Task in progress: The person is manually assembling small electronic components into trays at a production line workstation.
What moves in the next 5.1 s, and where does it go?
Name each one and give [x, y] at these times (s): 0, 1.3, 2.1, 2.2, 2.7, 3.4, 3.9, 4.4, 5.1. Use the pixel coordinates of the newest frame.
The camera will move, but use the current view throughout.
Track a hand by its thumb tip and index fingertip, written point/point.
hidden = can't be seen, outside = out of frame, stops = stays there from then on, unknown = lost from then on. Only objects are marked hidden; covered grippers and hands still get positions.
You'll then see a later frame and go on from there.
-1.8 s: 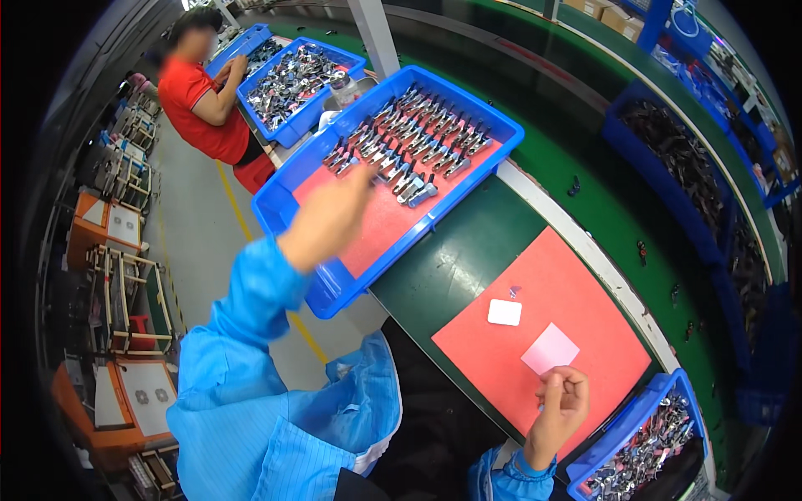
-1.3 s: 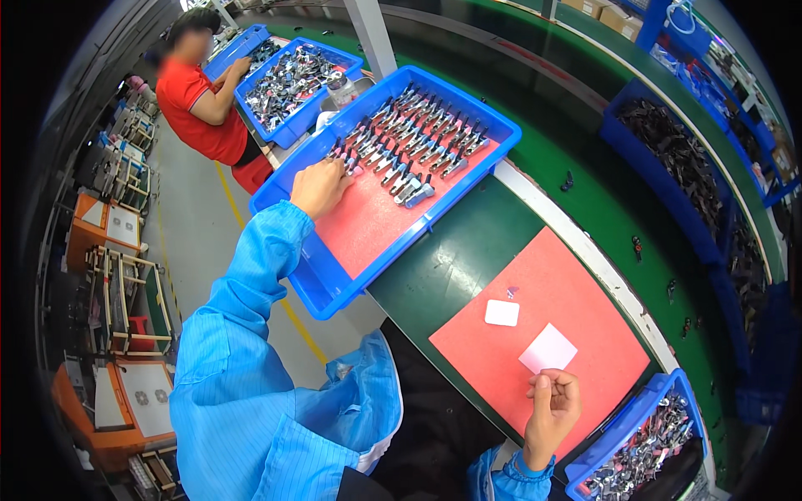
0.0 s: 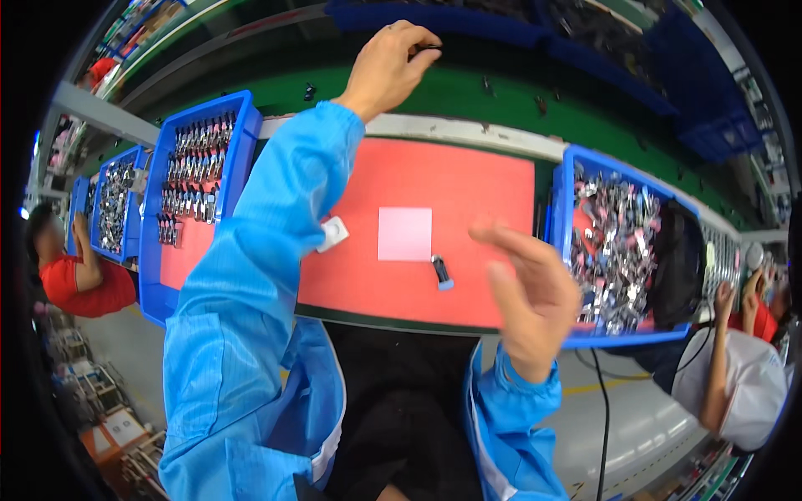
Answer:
dark blue earbud: [426, 49] [465, 245] [461, 242] [459, 243] [446, 245] [442, 253] [354, 236] [339, 230] [334, 230]
left hand: [432, 52]/[433, 45] [442, 255]/[444, 235] [442, 257]/[450, 232] [444, 261]/[451, 234] [431, 255]/[436, 235] [431, 263]/[436, 248] [352, 249]/[353, 233] [328, 242]/[330, 231] [322, 245]/[325, 236]
right hand: [520, 276]/[521, 256] [462, 250]/[459, 223] [455, 248]/[465, 225] [456, 250]/[466, 228] [452, 258]/[454, 233] [446, 261]/[443, 243] [443, 269]/[438, 251] [489, 272]/[485, 259] [463, 268]/[465, 250]

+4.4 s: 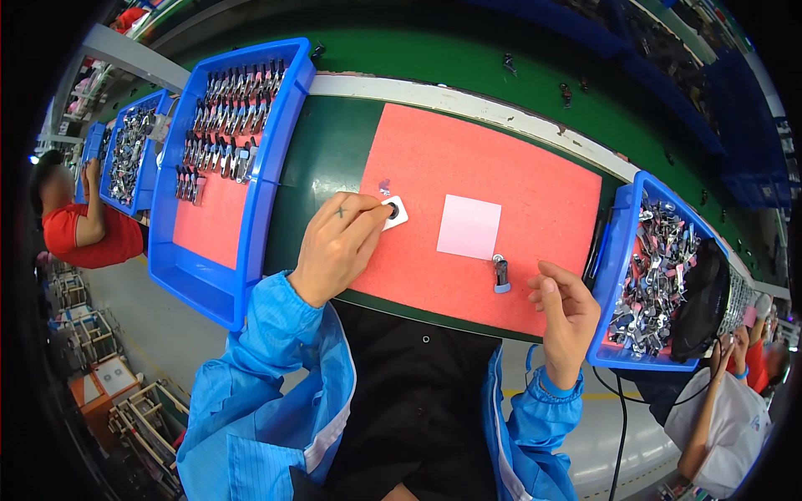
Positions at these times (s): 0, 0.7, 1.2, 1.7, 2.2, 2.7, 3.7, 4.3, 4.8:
dark blue earbud: [390, 210] [385, 210] [388, 212] [389, 212] [486, 213] [470, 191] [482, 253] [481, 252] [506, 278]
metal spring clamp with blue tips: [501, 273] [501, 273] [511, 283] [503, 286] [455, 261] [481, 251] [511, 266] [518, 270] [509, 294]
left hand: [377, 223]/[384, 212] [371, 225]/[376, 216] [377, 225]/[375, 207] [376, 212]/[374, 208] [461, 216]/[462, 206] [445, 201]/[443, 172] [452, 261]/[470, 236] [455, 264]/[471, 247] [473, 283]/[497, 254]
right hand: [546, 280]/[541, 265] [518, 271]/[521, 252] [511, 275]/[516, 273] [511, 281]/[514, 281] [457, 262]/[454, 262] [479, 267]/[482, 257] [502, 278]/[518, 273] [494, 282]/[511, 258] [490, 287]/[503, 258]

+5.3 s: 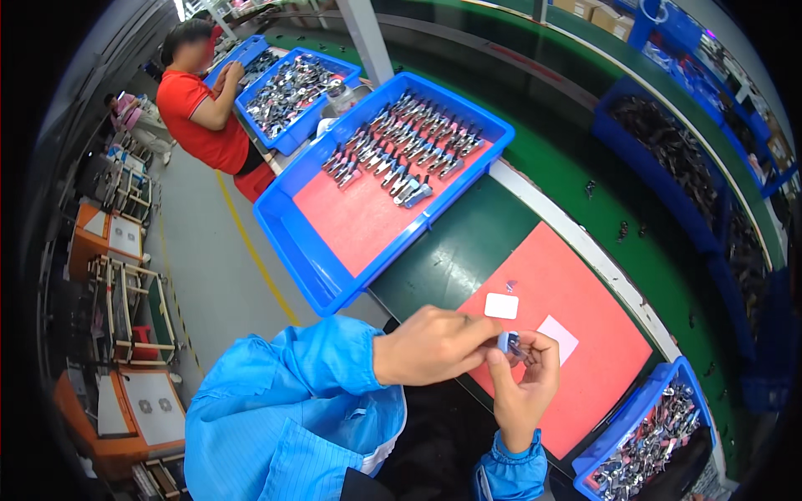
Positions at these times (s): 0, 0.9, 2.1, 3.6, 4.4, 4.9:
metal spring clamp with blue tips: [516, 347] [350, 168] [358, 185] stops
dark blue earbud: [623, 230] [623, 230] [662, 286] [612, 361] [612, 352] [606, 356]
left hand: [486, 353]/[500, 328] [364, 177]/[346, 173] [642, 271]/[648, 258] [582, 362]/[589, 352] [584, 342]/[601, 339] [577, 355]/[591, 346]
right hand: [502, 349]/[519, 336] [668, 495]/outside outside [597, 365]/[599, 350] [593, 360]/[606, 343] [592, 364]/[604, 351]

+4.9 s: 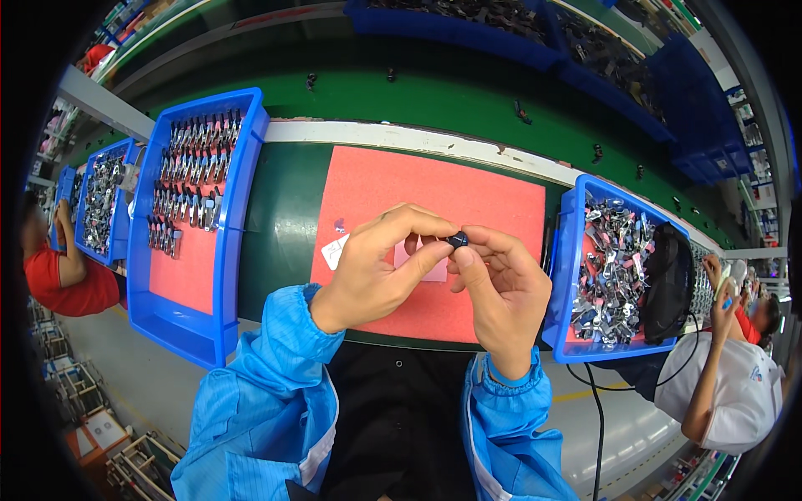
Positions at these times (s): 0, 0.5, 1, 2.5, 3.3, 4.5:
dark blue earbud: [456, 239] [460, 246] [452, 257] [404, 253] [434, 261] [413, 285]
metal spring clamp with dark tips: hidden hidden hidden [625, 275] [541, 280] [451, 291]
left hand: [439, 252]/[447, 233] [444, 254]/[454, 238] [439, 265]/[447, 253] [331, 250]/[331, 242] [416, 268]/[413, 251] [395, 292]/[400, 264]
right hand: [462, 251]/[468, 228] [470, 255]/[463, 235] [462, 262]/[451, 248] [615, 281]/[626, 271] [539, 288]/[539, 274] [456, 306]/[475, 299]

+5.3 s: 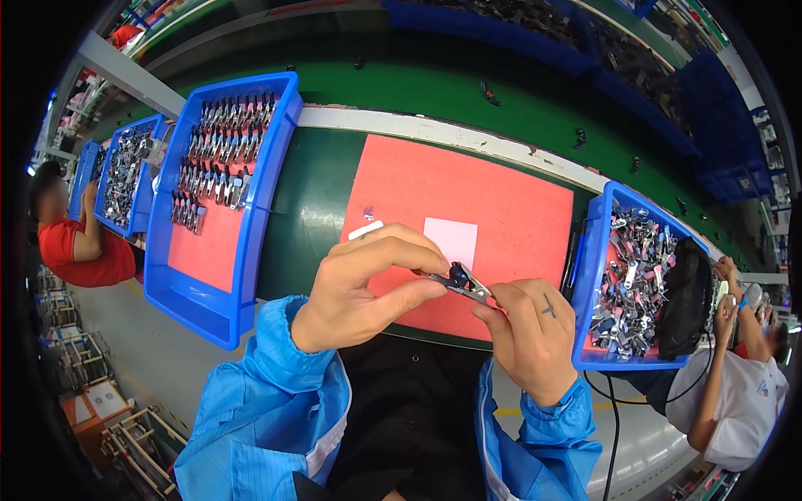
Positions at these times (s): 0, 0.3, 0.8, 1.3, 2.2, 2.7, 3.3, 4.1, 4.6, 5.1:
dark blue earbud: [455, 274] [455, 275] [450, 278] [471, 294] [200, 244] [206, 217] hidden hidden hidden hidden
metal spring clamp with dark tips: [474, 287] [473, 286] [467, 286] [481, 298] [200, 251] [209, 223] hidden hidden hidden [213, 232]
dark blue earbud: [580, 138] [580, 138] [580, 138] [580, 138] [580, 138] [580, 138] [580, 138] [512, 107] [503, 107] [527, 275]
left hand: [433, 296]/[439, 268] [435, 291]/[437, 272] [432, 291]/[437, 279] [456, 309]/[457, 295] [218, 258]/[201, 251] [217, 230]/[202, 228] [467, 164]/[473, 142] [503, 115]/[508, 106] [508, 116]/[503, 118] [510, 258]/[520, 256]
right hand: [481, 307]/[496, 293] [483, 307]/[495, 295] [480, 307]/[491, 294] [467, 307]/[472, 278] outside unknown

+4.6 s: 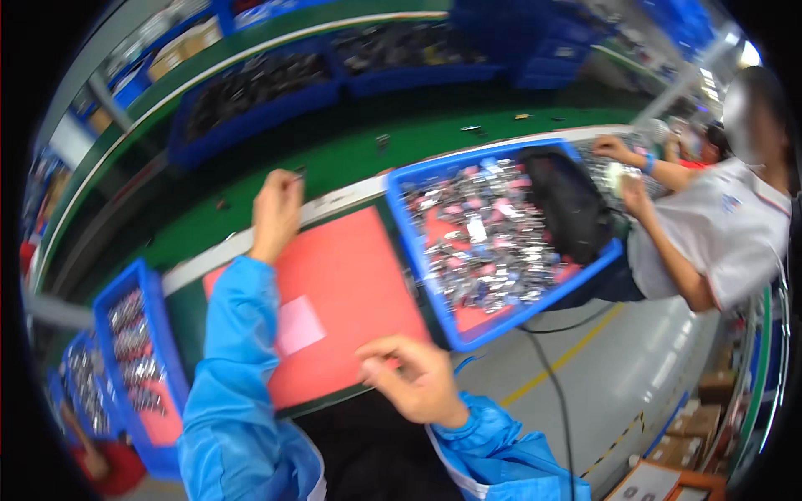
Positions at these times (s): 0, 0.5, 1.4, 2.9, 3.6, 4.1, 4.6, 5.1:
dark blue earbud: [298, 174] [316, 301] [287, 311] [290, 314] [290, 317] [291, 319] [299, 321] [284, 311]
left hand: [296, 184]/[295, 186] [320, 306]/[333, 298] [322, 321]/[317, 305] [317, 323]/[318, 312] [322, 323]/[319, 321] [321, 326]/[317, 324] [328, 329]/[319, 326] [318, 316]/[306, 309]
right hand: [368, 365]/[359, 354] [342, 315]/[341, 283] [322, 320]/[323, 298] [333, 314]/[328, 309] [333, 320]/[326, 314] [334, 322]/[326, 316] [339, 323]/[331, 317] [339, 318]/[336, 302]

